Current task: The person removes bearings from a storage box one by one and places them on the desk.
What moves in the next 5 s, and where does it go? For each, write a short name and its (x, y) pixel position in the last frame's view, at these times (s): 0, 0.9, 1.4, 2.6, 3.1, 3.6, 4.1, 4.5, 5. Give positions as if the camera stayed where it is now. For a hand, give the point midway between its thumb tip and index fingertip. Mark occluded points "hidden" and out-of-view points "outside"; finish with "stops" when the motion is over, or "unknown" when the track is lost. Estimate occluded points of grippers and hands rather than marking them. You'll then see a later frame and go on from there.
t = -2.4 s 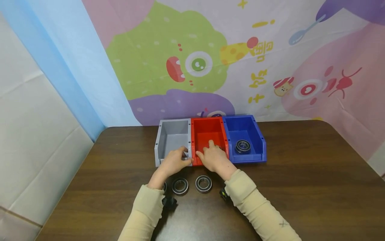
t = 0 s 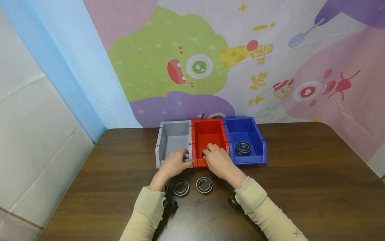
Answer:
black and silver ball bearing: (206, 155) (209, 155) (211, 156) (212, 159) (215, 164) (219, 176) (219, 185) (219, 187) (219, 188)
right hand: (201, 153) (205, 155) (208, 157) (207, 160) (210, 165) (213, 175) (213, 183) (215, 186) (217, 189)

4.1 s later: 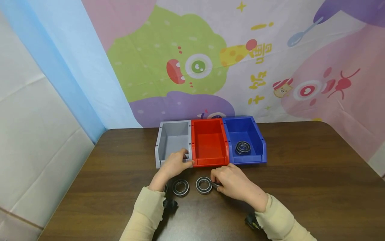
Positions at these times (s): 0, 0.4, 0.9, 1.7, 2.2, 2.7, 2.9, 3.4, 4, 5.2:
right hand: (213, 183) (215, 186) (217, 188) (217, 189) (216, 186) (226, 167) (231, 157) (234, 147) stops

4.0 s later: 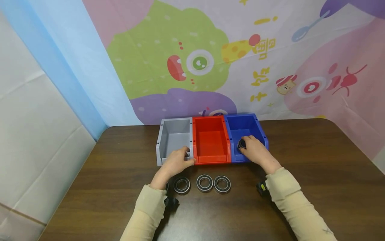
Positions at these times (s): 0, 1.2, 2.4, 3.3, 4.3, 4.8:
black and silver ball bearing: (244, 144) (244, 143) (246, 141) (248, 147) (244, 164) (243, 171)
right hand: (237, 142) (237, 142) (238, 140) (239, 143) (235, 161) (234, 168)

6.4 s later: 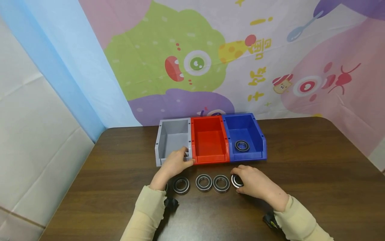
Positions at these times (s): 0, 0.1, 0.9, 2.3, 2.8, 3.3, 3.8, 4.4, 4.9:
right hand: (230, 179) (230, 179) (231, 179) (230, 176) (233, 151) (232, 147) stops

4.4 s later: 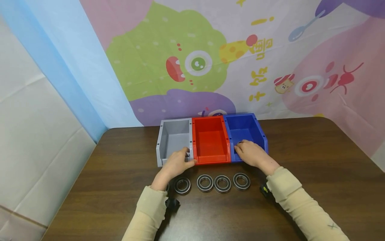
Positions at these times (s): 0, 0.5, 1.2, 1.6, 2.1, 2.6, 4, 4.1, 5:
black and silver ball bearing: (242, 146) (242, 147) (243, 147) (243, 145) (244, 146) hidden (254, 169) (254, 170) (257, 177)
right hand: (231, 147) (232, 147) (236, 146) (235, 143) (236, 145) (237, 147) (243, 166) (243, 167) (245, 177)

